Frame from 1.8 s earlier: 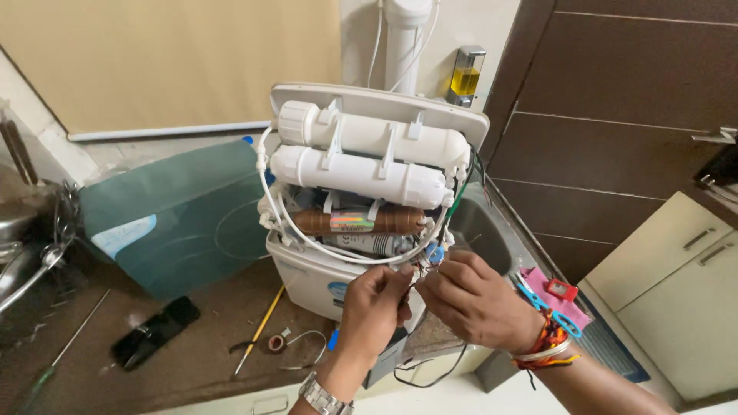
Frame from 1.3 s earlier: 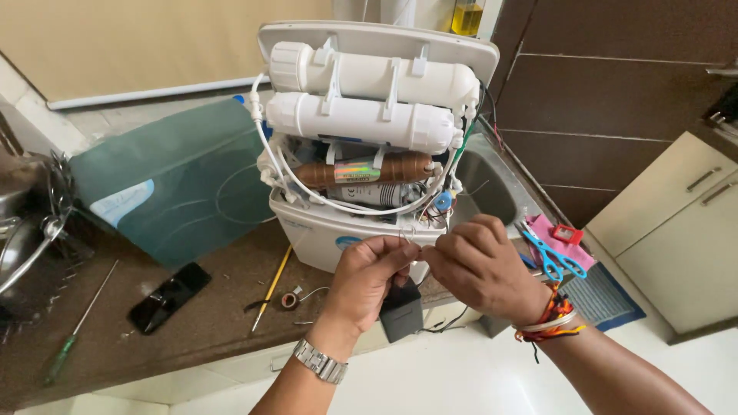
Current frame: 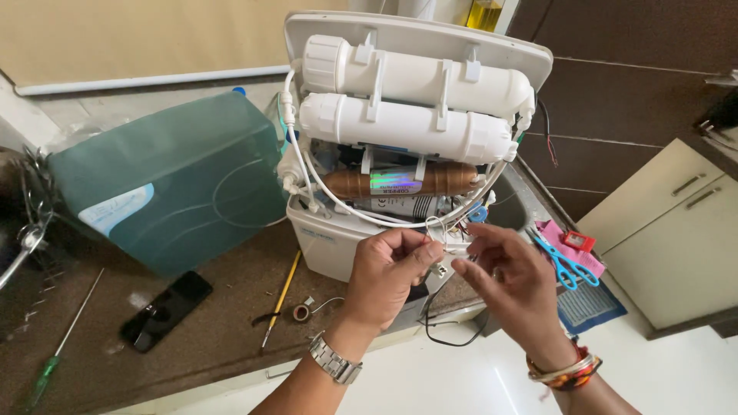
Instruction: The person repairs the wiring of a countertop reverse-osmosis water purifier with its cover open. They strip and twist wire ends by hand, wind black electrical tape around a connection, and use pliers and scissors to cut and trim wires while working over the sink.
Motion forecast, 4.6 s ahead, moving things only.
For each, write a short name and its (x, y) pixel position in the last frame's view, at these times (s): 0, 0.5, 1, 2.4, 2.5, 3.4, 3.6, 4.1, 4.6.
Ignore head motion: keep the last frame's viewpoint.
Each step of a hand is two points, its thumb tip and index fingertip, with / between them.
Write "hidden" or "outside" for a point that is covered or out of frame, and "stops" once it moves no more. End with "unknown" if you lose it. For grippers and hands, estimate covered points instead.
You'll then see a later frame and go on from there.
black power adapter with leads: (411, 305) (413, 311) (406, 329) (411, 335) (412, 335) (423, 325) (420, 328) (412, 336) (404, 344)
thin white wire: (436, 228) (442, 234) (439, 240) (440, 247) (441, 251) (443, 250) (442, 249) (442, 250) (442, 256)
left hand: (435, 248)/(436, 252) (444, 258)/(442, 261) (444, 259)/(444, 267) (448, 268)/(443, 281) (445, 272)/(443, 281) (448, 273)/(445, 282) (445, 270)/(442, 280) (447, 274)/(445, 283) (442, 279)/(441, 291)
right hand: (458, 264)/(469, 231) (461, 267)/(460, 250) (467, 283)/(461, 264) (465, 292)/(462, 275) (454, 288)/(461, 286) (467, 286)/(464, 281) (467, 288)/(472, 271) (454, 293)/(453, 290) (464, 314)/(457, 286)

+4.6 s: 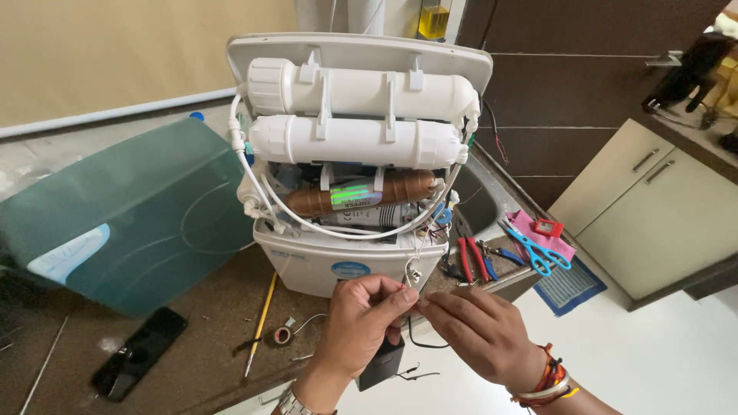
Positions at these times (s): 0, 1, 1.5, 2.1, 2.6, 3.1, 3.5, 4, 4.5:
roll of black electrical tape: (281, 335) (281, 335) (281, 335) (281, 335) (281, 335) (281, 335) (281, 335) (289, 335) (417, 340)
black power adapter with leads: (382, 363) (361, 379) (389, 348) (389, 374) (417, 380) hidden hidden hidden hidden
thin white wire: (409, 269) (426, 274) (454, 259) (432, 284) (446, 278) (431, 284) (419, 289) (391, 283) (403, 284)
left hand: (413, 292)/(414, 303) (376, 301)/(379, 303) (408, 294)/(405, 292) (393, 330)/(391, 325) (426, 324)/(425, 311) (403, 321)/(408, 317) (384, 328)/(388, 331) (348, 327)/(347, 323) (387, 343)/(378, 314)
right hand: (437, 325)/(425, 299) (423, 285)/(413, 285) (438, 273)/(430, 273) (408, 354)/(419, 322) (387, 401)/(403, 335) (413, 407)/(397, 386) (310, 341)/(292, 335) (344, 326)/(335, 331) (421, 360)/(418, 344)

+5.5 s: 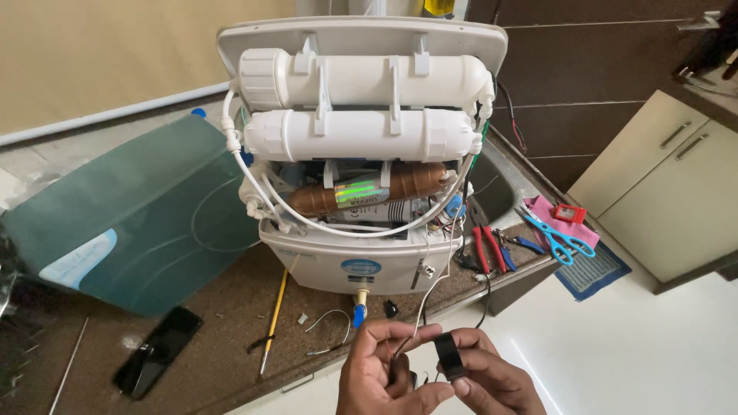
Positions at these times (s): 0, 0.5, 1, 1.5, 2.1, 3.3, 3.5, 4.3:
roll of black electrical tape: (449, 356) (438, 351) (432, 356) (433, 344) (435, 340) (431, 356) stops
left hand: (443, 389)/(410, 336) (439, 379)/(414, 333) (444, 380)/(422, 332) (438, 362)/(428, 338) (447, 357)/(438, 346) (435, 375)/(436, 354) (439, 379)/(431, 359) (437, 383)/(431, 362)
right hand: (460, 385)/(444, 366) (453, 375)/(433, 363) (456, 372)/(437, 351) (450, 368)/(466, 339) (447, 367)/(485, 329) (450, 365)/(440, 335) (469, 370)/(435, 332) (456, 363)/(440, 349)

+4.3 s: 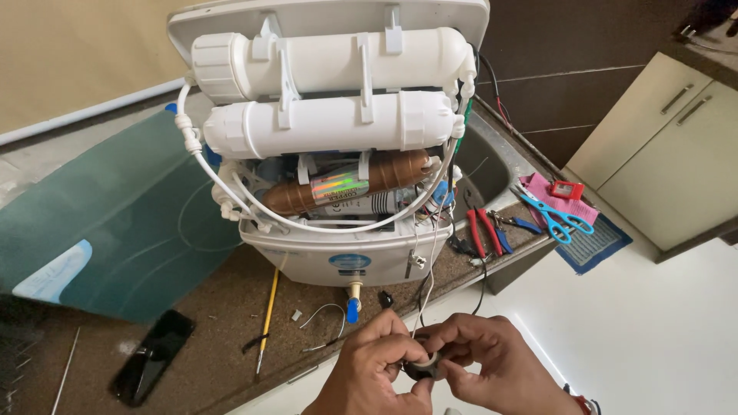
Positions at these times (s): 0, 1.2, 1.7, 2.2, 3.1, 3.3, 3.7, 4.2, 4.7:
roll of black electrical tape: (421, 360) (435, 348) (435, 350) (436, 351) (432, 348) (438, 353) (437, 360) (430, 358) (427, 370)
left hand: (426, 388)/(419, 366) (446, 375)/(431, 371) (449, 378)/(433, 376) (446, 381)/(426, 380) (445, 373)/(430, 373) (458, 380)/(438, 371) (460, 395)/(431, 375) (448, 389)/(427, 375) (449, 402)/(424, 385)
right hand: (445, 367)/(428, 353) (432, 366)/(459, 348) (443, 357)/(462, 355) (439, 366)/(473, 348) (434, 360)/(485, 358) (436, 363)/(498, 357) (457, 386)/(468, 350) (444, 388)/(457, 371) (455, 383)/(453, 364)

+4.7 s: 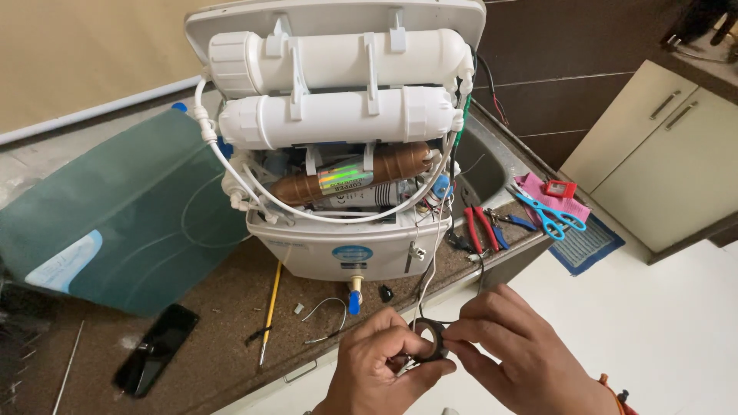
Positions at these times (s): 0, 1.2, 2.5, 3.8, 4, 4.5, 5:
roll of black electrical tape: (428, 341) (426, 330) (428, 329) (405, 311) (402, 310) (412, 306) (410, 309)
thin white wire: (429, 280) hidden hidden (408, 266) (408, 265) (418, 250) (410, 270)
left hand: (448, 371)/(425, 356) (447, 358)/(425, 343) (442, 351)/(424, 345) (426, 335)/(402, 322) (424, 334)/(402, 324) (426, 333)/(406, 320) (422, 338)/(398, 332)
right hand: (454, 352)/(452, 333) (411, 377)/(463, 317) (421, 348)/(469, 333) (427, 316)/(425, 301) (423, 316)/(420, 301) (430, 300)/(430, 286) (457, 283)/(436, 263)

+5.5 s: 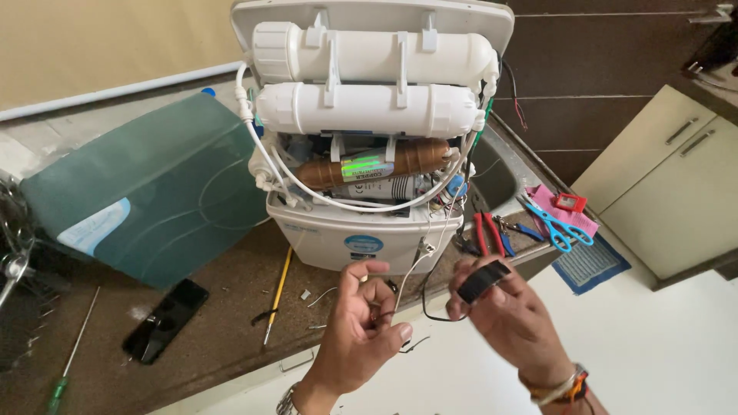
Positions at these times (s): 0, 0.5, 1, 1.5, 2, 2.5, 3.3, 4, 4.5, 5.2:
roll of black electrical tape: (482, 281) (390, 306) (398, 263) (447, 291) (388, 292) (389, 323) (395, 329) (408, 283) (415, 298) (425, 319)
black power adapter with leads: (381, 365) (377, 380) (377, 353) (364, 369) (375, 374) (370, 394) (370, 369) (383, 363) (376, 352) (392, 361)
thin white wire: (413, 265) (417, 257) (424, 227) (374, 240) (405, 258) (401, 275) (423, 274) (448, 255) (456, 244) (469, 244)
left hand: (408, 329)/(386, 267) (365, 312)/(365, 305) (378, 292)/(383, 298) (324, 281)/(329, 290) (358, 302)/(357, 301) (363, 319)/(371, 309) (375, 328)/(375, 318) (367, 304)/(373, 303) (383, 303)/(381, 297) (400, 293)/(402, 298)
right hand: (483, 305)/(462, 279) (405, 314)/(397, 306) (418, 271)/(415, 258) (452, 300)/(453, 293) (398, 305)/(385, 307) (400, 335)/(392, 342) (399, 363)/(410, 331) (400, 314)/(403, 288) (415, 315)/(411, 298) (437, 304)/(419, 288)

